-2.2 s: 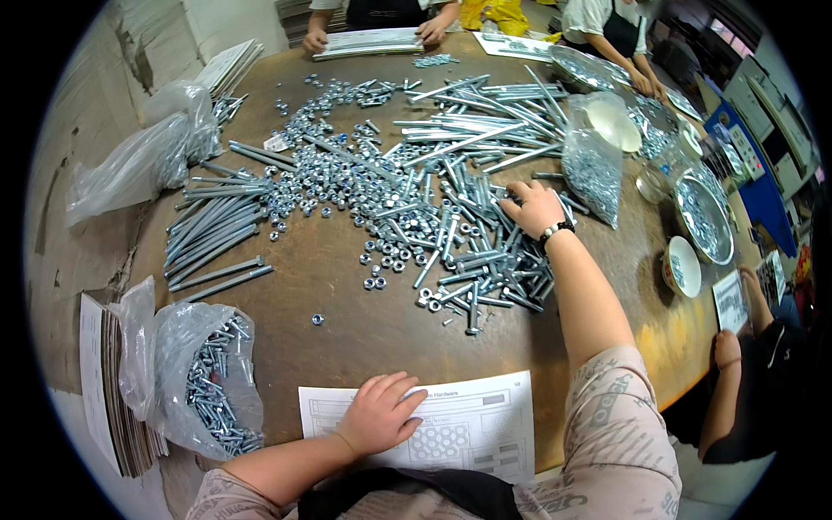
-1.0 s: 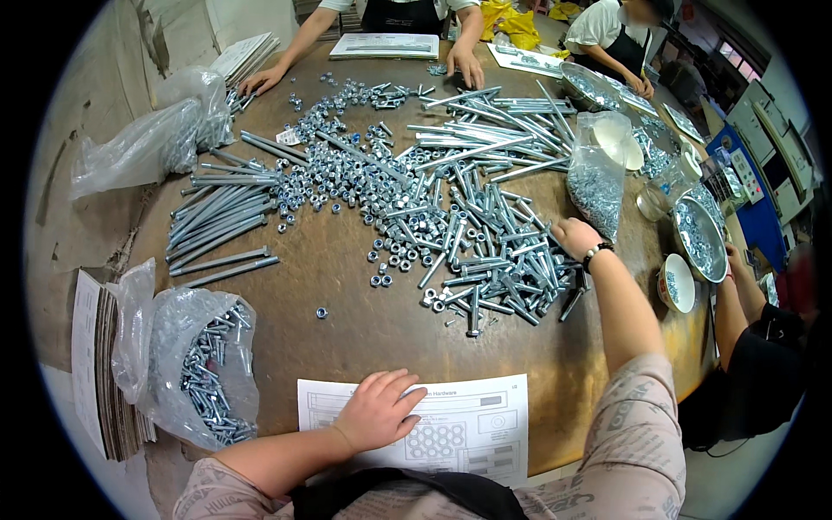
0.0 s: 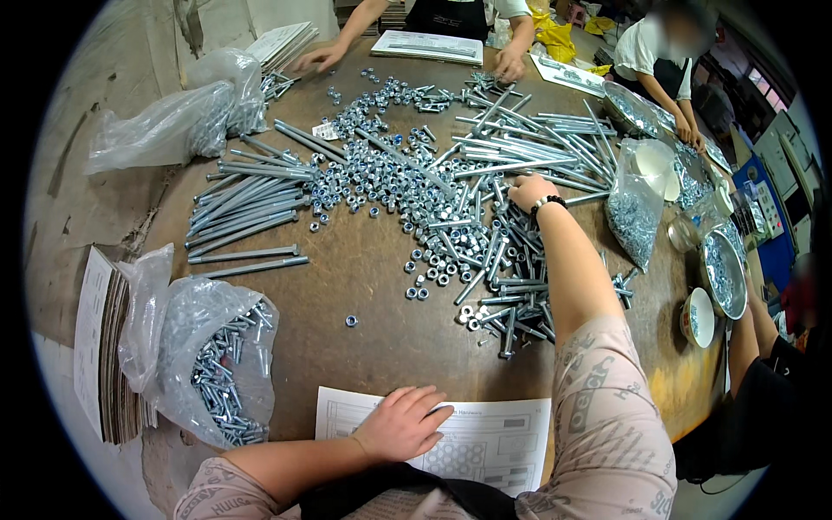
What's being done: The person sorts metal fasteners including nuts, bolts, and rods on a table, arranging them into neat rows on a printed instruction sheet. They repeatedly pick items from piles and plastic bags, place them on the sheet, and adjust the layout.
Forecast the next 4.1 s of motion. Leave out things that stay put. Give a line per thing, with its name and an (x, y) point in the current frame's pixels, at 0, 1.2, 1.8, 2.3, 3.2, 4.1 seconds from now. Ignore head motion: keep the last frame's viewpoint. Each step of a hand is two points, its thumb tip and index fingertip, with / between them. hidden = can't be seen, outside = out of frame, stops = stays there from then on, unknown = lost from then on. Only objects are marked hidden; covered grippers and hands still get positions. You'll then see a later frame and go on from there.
bunch of medium steel bolts: hidden (632, 314) (606, 361) (581, 397) (572, 476) (521, 491)
bunch of medium steel bolts: hidden hidden hidden hidden (517, 471) (515, 496)
left hand: (438, 435)/(450, 409) (430, 412)/(441, 390) (503, 319)/(512, 288) (501, 300)/(504, 290) (495, 442)/(501, 432) (492, 477)/(505, 456)
right hand: (512, 191)/(515, 184) (620, 290)/(617, 284) (526, 351)/(537, 348) (564, 367)/(557, 357) (568, 440)/(574, 427) (531, 473)/(539, 455)

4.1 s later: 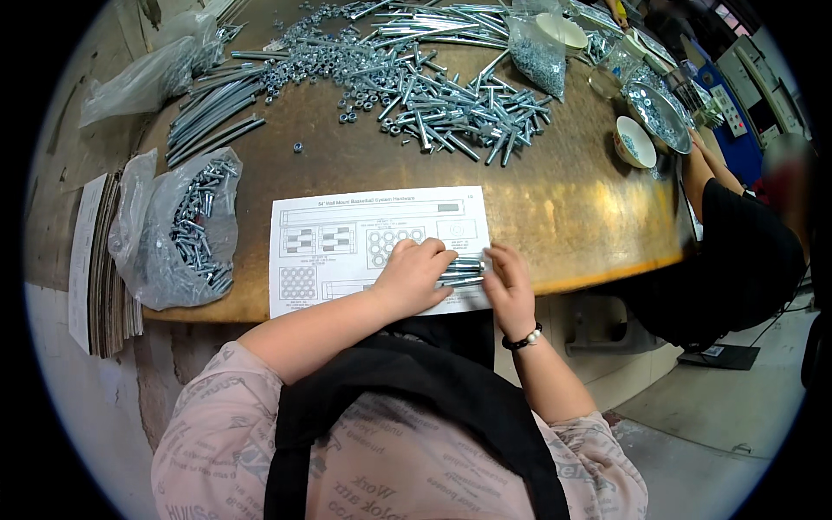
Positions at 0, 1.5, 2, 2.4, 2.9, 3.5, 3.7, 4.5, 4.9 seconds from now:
bunch of short steel bolts: hidden hidden hidden (209, 209) (203, 210) (319, 239) (306, 249) stops
bunch of short steel bolts: hidden hidden hidden hidden (246, 217) (345, 215) (309, 233) stops
left hand: (446, 288)/(452, 258) (217, 214)/(193, 186) (234, 238)/(232, 224) (209, 214)/(207, 210) (205, 210)/(209, 209) (314, 248)/(311, 236) (303, 255)/(303, 237) (311, 256)/(311, 232) (306, 258)/(307, 230)
right hand: (483, 273)/(486, 250) (312, 219)/(306, 211) (261, 211)/(258, 204) (237, 215)/(236, 213) (244, 219)/(248, 213) (349, 220)/(346, 211) (328, 238)/(321, 233) (334, 252)/(336, 238) (312, 214)/(314, 206)

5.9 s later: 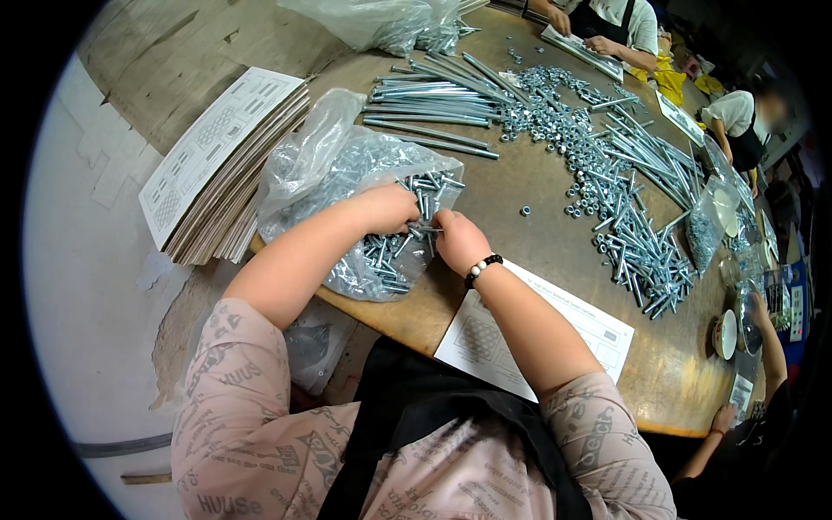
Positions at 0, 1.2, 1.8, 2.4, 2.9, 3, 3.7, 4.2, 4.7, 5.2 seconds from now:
long steel hex bolt: (426, 131) (426, 131) (426, 131) (426, 131) (426, 131) (426, 131) (425, 134) (529, 104) (564, 288) (562, 308)
bunch of short steel bolts: hidden (538, 332) (529, 318) stops
bunch of short steel bolts: (426, 230) (555, 311) (540, 336) (532, 330) (532, 329) stops
left hand: (401, 232)/(405, 223) (521, 331)/(526, 323) (517, 325)/(528, 308) (516, 329)/(532, 310) (520, 331)/(528, 314) (519, 330)/(528, 313) (465, 152)/(467, 146) (520, 113)/(533, 88) (510, 260)/(512, 246) (483, 272)/(490, 263)
right hand: (438, 230)/(439, 226) (550, 315)/(551, 308) (539, 346)/(551, 339) (535, 340)/(543, 323) (557, 332)/(562, 321) (562, 328)/(567, 319) (563, 298)/(562, 300) (561, 301)/(565, 293) (601, 327)/(606, 322) (613, 343)/(614, 337)

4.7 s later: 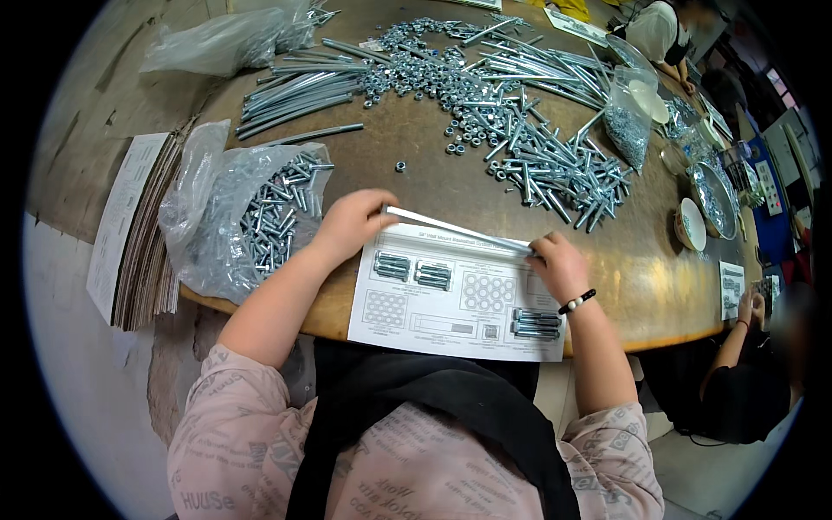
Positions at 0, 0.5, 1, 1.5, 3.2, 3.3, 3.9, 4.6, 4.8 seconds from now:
long steel hex bolt: (458, 230) (471, 251) (464, 253) stops
pair of steel hex nuts: hidden hidden hidden hidden hidden hidden (446, 173) (486, 280) (485, 282)
pair of steel hex nuts: hidden hidden hidden hidden (473, 198) (471, 199) (475, 203) (501, 284) (505, 286)
left hand: (393, 221)/(392, 206) (377, 242)/(383, 231) (388, 188)/(388, 163) (415, 112)/(411, 96) (416, 160)/(420, 142) (416, 172)/(420, 154) (443, 198)/(443, 186) (477, 280)/(483, 267) (441, 220)/(444, 204)
right hand: (530, 258)/(534, 251) (554, 269)/(553, 263) (521, 216)/(521, 204) (478, 201)/(482, 203) (475, 202)/(481, 195) (473, 205)/(481, 193) (476, 212)/(475, 200) (501, 291)/(502, 274) (510, 255)/(512, 240)

